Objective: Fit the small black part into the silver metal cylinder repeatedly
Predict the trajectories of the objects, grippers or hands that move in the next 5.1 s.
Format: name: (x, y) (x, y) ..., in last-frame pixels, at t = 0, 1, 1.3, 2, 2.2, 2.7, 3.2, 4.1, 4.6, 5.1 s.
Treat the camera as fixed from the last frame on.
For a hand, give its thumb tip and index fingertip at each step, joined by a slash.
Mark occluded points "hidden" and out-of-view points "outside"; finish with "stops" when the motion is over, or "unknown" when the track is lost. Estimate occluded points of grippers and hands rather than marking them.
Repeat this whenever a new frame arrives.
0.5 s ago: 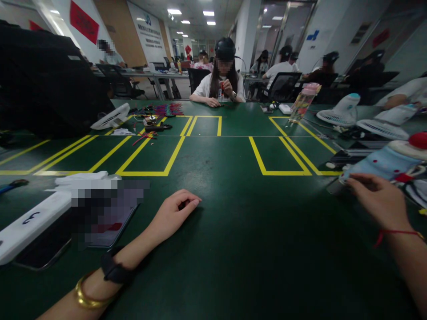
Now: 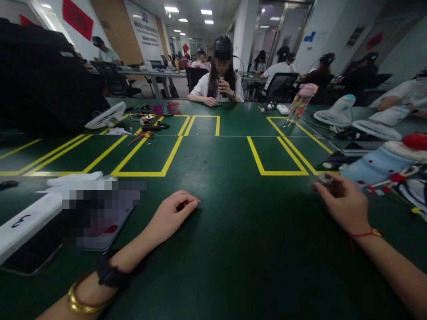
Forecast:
silver metal cylinder: (322, 182) (240, 201) (243, 202) (314, 188) (333, 185) (333, 185) (333, 185) (333, 185) (268, 190) (239, 200)
small black part: hidden (239, 197) (234, 211) (232, 208) (232, 208) hidden hidden hidden hidden (238, 197)
left hand: (198, 202)/(200, 204) (234, 194)/(237, 194) (233, 208)/(232, 206) (199, 201)/(201, 200) (200, 202)/(202, 201) (200, 205)/(204, 202) (198, 203)/(201, 202) (198, 203)/(202, 204) (199, 203)/(202, 204) (232, 201)/(236, 196)
right hand: (314, 188)/(322, 176) (239, 214)/(237, 196) (243, 213)/(241, 198) unknown

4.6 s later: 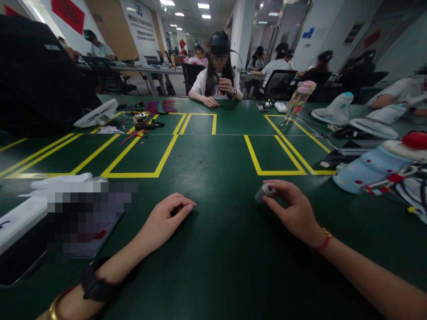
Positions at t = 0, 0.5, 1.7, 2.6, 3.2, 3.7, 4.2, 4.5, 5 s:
silver metal cylinder: (265, 192) (235, 203) (329, 186) (327, 189) (327, 189) (327, 189) (240, 206) (232, 206) (239, 205)
small black part: hidden (233, 200) (228, 210) hidden hidden hidden hidden (232, 203) (229, 211)
left hand: (192, 206)/(196, 207) (227, 204)/(232, 198) (191, 200)/(193, 200) (196, 206)/(198, 204) (195, 205)/(198, 205) (194, 206)/(198, 206) (194, 205)/(197, 206) (213, 205)/(217, 199) (227, 208)/(227, 206)
right hand: (271, 200)/(271, 184) (234, 216)/(236, 192) (323, 191)/(340, 179) (343, 181)/(345, 182) (339, 186)/(341, 183) (333, 190)/(338, 180) (247, 214)/(244, 200) (235, 221)/(235, 195) (240, 217)/(237, 197)

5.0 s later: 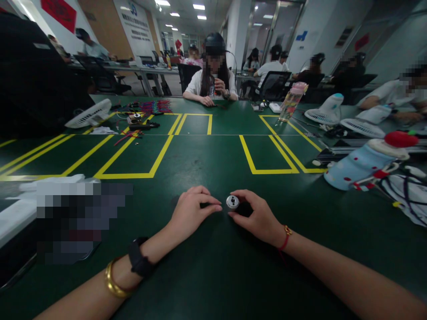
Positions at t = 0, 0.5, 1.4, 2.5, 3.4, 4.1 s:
silver metal cylinder: (232, 204) (307, 179) hidden (321, 184) (322, 185) (229, 203)
small black part: (222, 209) (222, 209) hidden hidden hidden (229, 201)
left hand: (221, 206)/(221, 204) (192, 201)/(194, 197) (184, 200)/(187, 198) (184, 201)/(188, 200) (184, 202)/(188, 200) (189, 202)/(194, 199)
right hand: (234, 215)/(230, 195) (299, 186)/(308, 175) (290, 179)/(290, 176) (331, 183)/(334, 181) (319, 188)/(333, 181) (228, 215)/(228, 198)

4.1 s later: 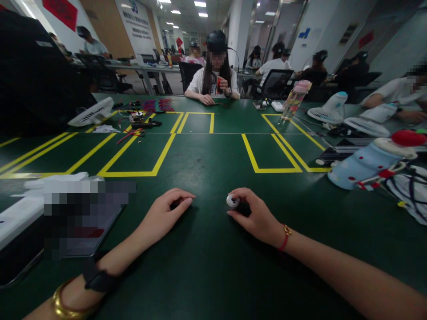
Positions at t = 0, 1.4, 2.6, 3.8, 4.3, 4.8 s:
silver metal cylinder: (232, 202) (323, 181) (322, 184) (322, 184) (322, 184) (318, 183)
small black part: (233, 200) (227, 208) hidden hidden hidden hidden
right hand: (232, 214)/(232, 197) (312, 185)/(325, 176) (334, 182)/(334, 179) (331, 180)/(334, 176) (323, 188)/(333, 178) (315, 184)/(327, 176)

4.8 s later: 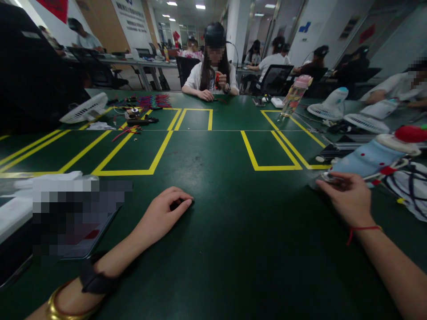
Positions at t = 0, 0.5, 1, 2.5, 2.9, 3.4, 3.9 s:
silver metal cylinder: (320, 181) (231, 204) (232, 205) (324, 183) stops
small black part: hidden hidden (233, 201) (223, 210) hidden hidden hidden
left hand: (192, 201)/(195, 201) (191, 201)/(194, 200) (230, 199)/(234, 199) (187, 196)/(190, 195) (187, 197)/(191, 196) stops
right hand: (317, 182)/(328, 174) (234, 214)/(233, 200) (231, 218)/(232, 193) (246, 209)/(248, 184) (272, 185)/(271, 181) (336, 180)/(338, 177) (335, 179)/(337, 177)

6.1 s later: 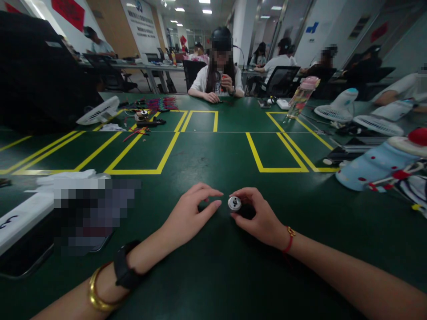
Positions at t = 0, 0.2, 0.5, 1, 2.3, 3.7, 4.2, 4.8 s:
silver metal cylinder: (234, 204) (236, 205) (241, 205) (303, 181) (333, 185) (336, 187) (313, 185) (232, 206)
small black part: (235, 202) (238, 201) (231, 208) (231, 210) hidden hidden hidden (232, 203)
left hand: (219, 201)/(225, 196) (235, 200)/(239, 200) (230, 205)/(231, 204) (201, 200)/(204, 194) (197, 200)/(200, 201) (196, 202)/(200, 202) (197, 203)/(202, 203) (210, 201)/(215, 195)
right hand: (237, 216)/(236, 197) (235, 218)/(236, 197) (242, 216)/(240, 197) (299, 189)/(308, 175) (346, 183)/(350, 182) (337, 192)/(346, 181) (307, 197)/(317, 180) (235, 219)/(234, 196)

